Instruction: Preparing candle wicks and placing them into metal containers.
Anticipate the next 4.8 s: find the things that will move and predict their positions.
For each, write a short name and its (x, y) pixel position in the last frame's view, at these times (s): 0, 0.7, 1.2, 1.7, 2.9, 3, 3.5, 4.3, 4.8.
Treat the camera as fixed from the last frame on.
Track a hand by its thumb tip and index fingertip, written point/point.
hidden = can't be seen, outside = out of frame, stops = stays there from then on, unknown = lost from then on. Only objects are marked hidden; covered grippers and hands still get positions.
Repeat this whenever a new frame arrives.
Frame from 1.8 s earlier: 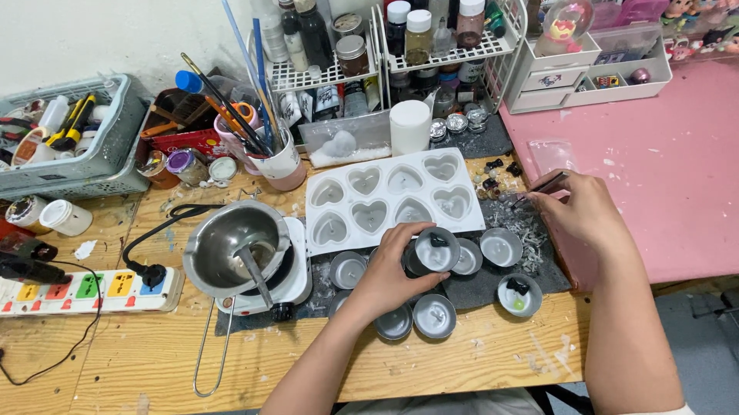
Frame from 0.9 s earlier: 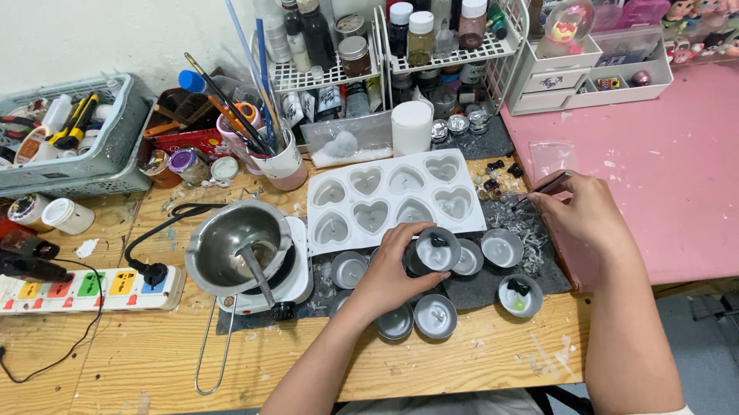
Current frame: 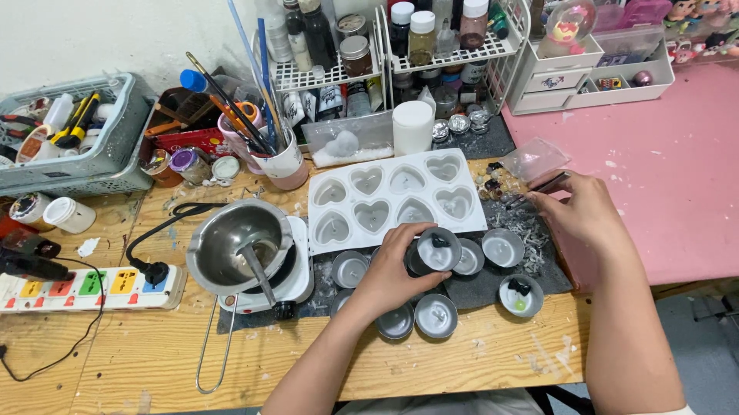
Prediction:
metal tweezers: (540, 189) (539, 189) (480, 231) (477, 231) (474, 242) (477, 240) (475, 241) (500, 226) (500, 220)
left hand: (446, 280)/(433, 225) (443, 277)/(431, 224) (441, 276)/(428, 224) (442, 276)/(429, 225) (440, 275)/(430, 223) (439, 275)/(430, 224) (439, 274)/(428, 224) (441, 270)/(424, 222) (443, 269)/(419, 229)
right hand: (532, 198)/(536, 190) (533, 200)/(531, 194) (472, 243)/(466, 233) (469, 241)/(462, 230) (469, 255)/(459, 246) (472, 251)/(463, 241) (473, 252)/(463, 244) (488, 239)/(484, 230) (489, 227)/(488, 221)

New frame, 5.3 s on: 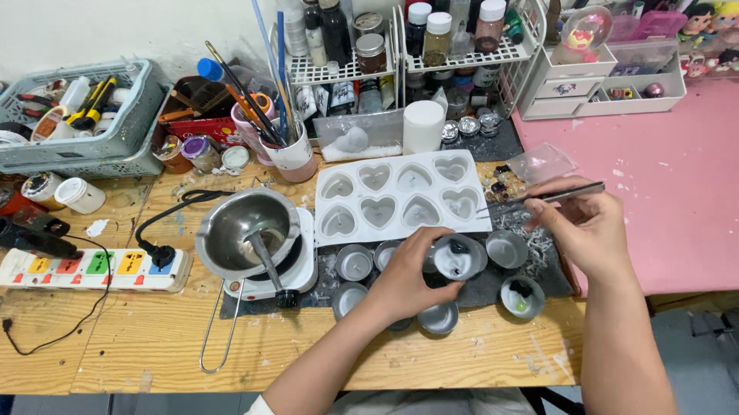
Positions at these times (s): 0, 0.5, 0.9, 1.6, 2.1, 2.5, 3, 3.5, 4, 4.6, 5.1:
metal tweezers: (540, 198) (543, 207) (538, 210) (538, 204) (541, 205) (525, 253) (523, 243) (521, 234) (558, 215) (595, 221) (618, 278)
round metal candle tin: (455, 258) (476, 292) (475, 291) (484, 290) stops
white tissue paper roll: (423, 127) (423, 127) (423, 127) (431, 121) (439, 109) (499, 183) (502, 226) (468, 224) (440, 234) (465, 214) (606, 200)
piece of white tissue: hidden hidden hidden hidden hidden hidden hidden hidden (514, 235) (548, 207) (565, 278)
left hand: (458, 286)/(450, 233) (469, 321)/(473, 274) (465, 325)/(468, 269) (437, 140)/(408, 110) (448, 128)/(412, 89) (471, 234)/(477, 191) (494, 275)/(487, 266) (459, 246)/(436, 214) (429, 231)/(442, 218) (487, 233)/(433, 173) (603, 238)/(591, 156)
right hand: (531, 210)/(532, 198) (541, 212)/(545, 200) (540, 213)/(543, 203) (544, 202)/(540, 192) (545, 202)/(537, 197) (548, 204)/(528, 216) (514, 242)/(497, 228) (505, 241)/(500, 247) (541, 223)/(519, 216) (564, 204)/(575, 210) (567, 264)/(565, 257)

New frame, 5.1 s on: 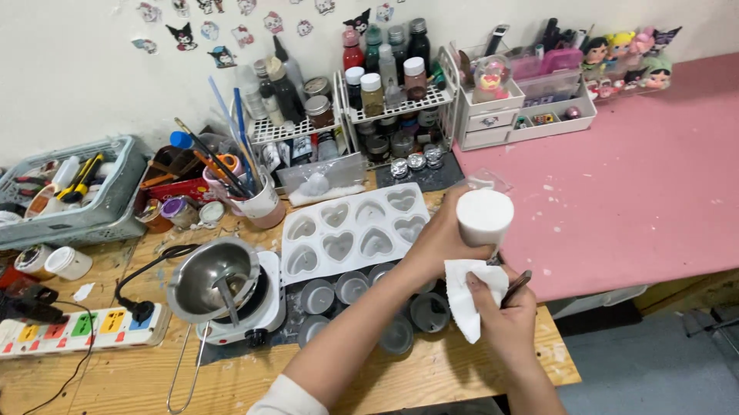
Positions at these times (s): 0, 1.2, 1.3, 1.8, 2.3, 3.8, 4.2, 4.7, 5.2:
metal tweezers: (515, 287) (449, 250) (452, 254) (399, 271) (401, 280) (404, 278) (436, 267) (418, 266) (408, 268)
white tissue paper roll: (484, 220) (509, 212) stops
piece of white tissue: (473, 294) (373, 264) (366, 269) (351, 266) (354, 269) (349, 276) (339, 270) (370, 284) (369, 290)
left hand: (493, 253)/(472, 185) (350, 268)/(347, 269) (347, 270)/(340, 273) (320, 273)/(343, 255) (354, 277)/(360, 271) (349, 279)/(350, 278) (343, 279)/(342, 275) (356, 285)/(364, 266) (354, 285)/(367, 263)
right hand: (472, 280)/(471, 275) (449, 228)/(423, 236) (468, 230)/(434, 242) (396, 274)/(389, 265) (394, 284)/(386, 274) (405, 281)/(399, 276) (436, 266)/(430, 263) (429, 262)/(420, 257) (420, 265)/(410, 259)

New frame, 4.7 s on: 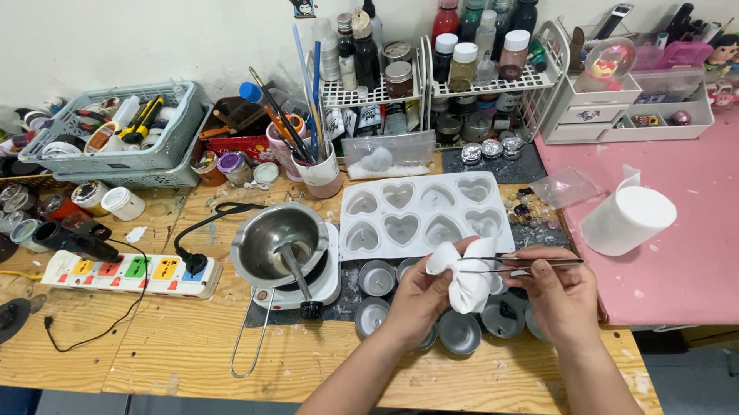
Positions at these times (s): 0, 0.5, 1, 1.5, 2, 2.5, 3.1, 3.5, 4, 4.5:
metal tweezers: (522, 264) (512, 265) (512, 281) (496, 290) (493, 302) (495, 308) (531, 292) (568, 262) (517, 284) (526, 280)
piece of white tissue: (464, 274) (467, 282) (469, 289) (466, 301) (466, 316) (467, 327) (475, 333) (470, 291) (467, 277) (471, 270)
left hand: (450, 273)/(457, 253) (453, 274)/(465, 252) (458, 280)/(471, 272) (468, 297)/(479, 297) (470, 317)/(480, 319) (470, 328)/(486, 330) (472, 330)/(484, 331) (454, 274)/(455, 272) (456, 280)/(463, 260) (458, 285)/(462, 263)
right hand: (539, 263)/(525, 254) (530, 265)/(515, 255) (525, 278)/(515, 268) (502, 288)/(497, 283) (510, 292)/(501, 290) (515, 293)/(503, 295) (562, 276)/(549, 279) (602, 248)/(574, 258) (480, 282)/(512, 298) (484, 277)/(524, 294)

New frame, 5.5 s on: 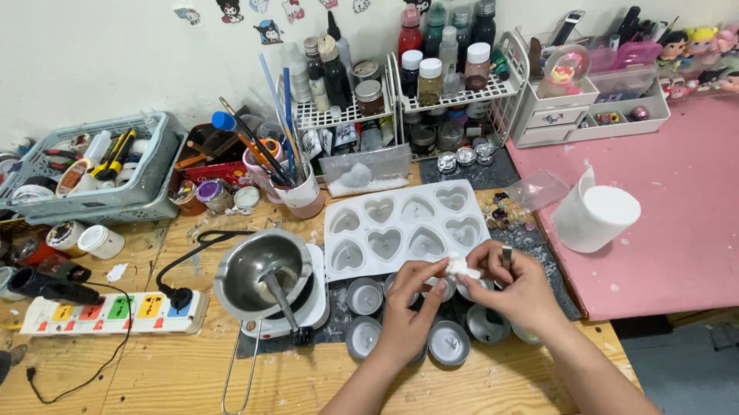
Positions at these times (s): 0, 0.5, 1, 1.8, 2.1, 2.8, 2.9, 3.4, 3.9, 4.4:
metal tweezers: (507, 258) (529, 247) (551, 236) (576, 246) (595, 248) (596, 246) (573, 243) (520, 211) (511, 209) (518, 206)
round metal candle tin: (515, 278) (515, 278) (515, 278) (515, 278) (512, 284) (500, 268) (462, 269) (434, 274) (440, 277) (443, 282)
piece of white tissue: (461, 269) (432, 171) (422, 166) stops
left hand: (445, 286)/(449, 265) (444, 290)/(449, 280) (442, 291)/(445, 283) (466, 317)/(468, 291) (497, 306)/(498, 264) (501, 298)/(498, 242) (472, 296)/(463, 242) (444, 300)/(430, 248) (448, 303)/(436, 250) (451, 309)/(439, 254)
right hand: (467, 283)/(509, 282) (435, 182)/(452, 184) (564, 215)/(524, 235) (574, 241)/(566, 233) (596, 240)/(585, 234) (591, 240)/(583, 231) (571, 241)/(565, 229) (513, 215)/(518, 207) (500, 214)/(506, 204) (508, 209)/(514, 203)

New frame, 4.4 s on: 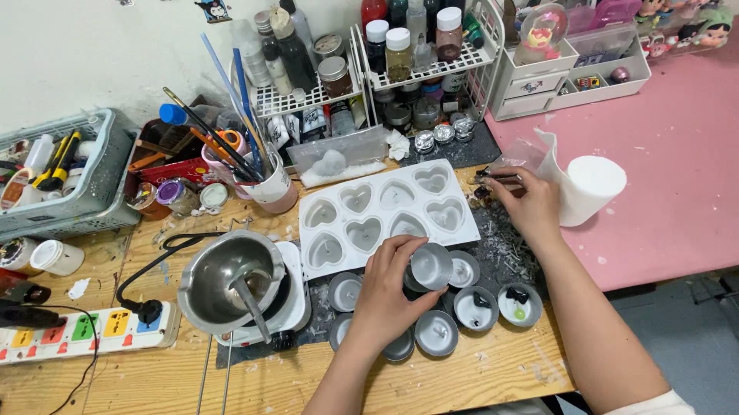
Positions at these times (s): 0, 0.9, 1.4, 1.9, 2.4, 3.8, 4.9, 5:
metal tweezers: (500, 178) (504, 177) (507, 176) (510, 222) (480, 250) (525, 191) (514, 193) (512, 193)
right hand: (490, 182)/(496, 175) (496, 180)/(501, 174) (497, 179)/(502, 175) (508, 226)/(507, 215) (482, 260)/(477, 243) (524, 195)/(530, 187) (508, 198)/(514, 187) (508, 199)/(512, 187)

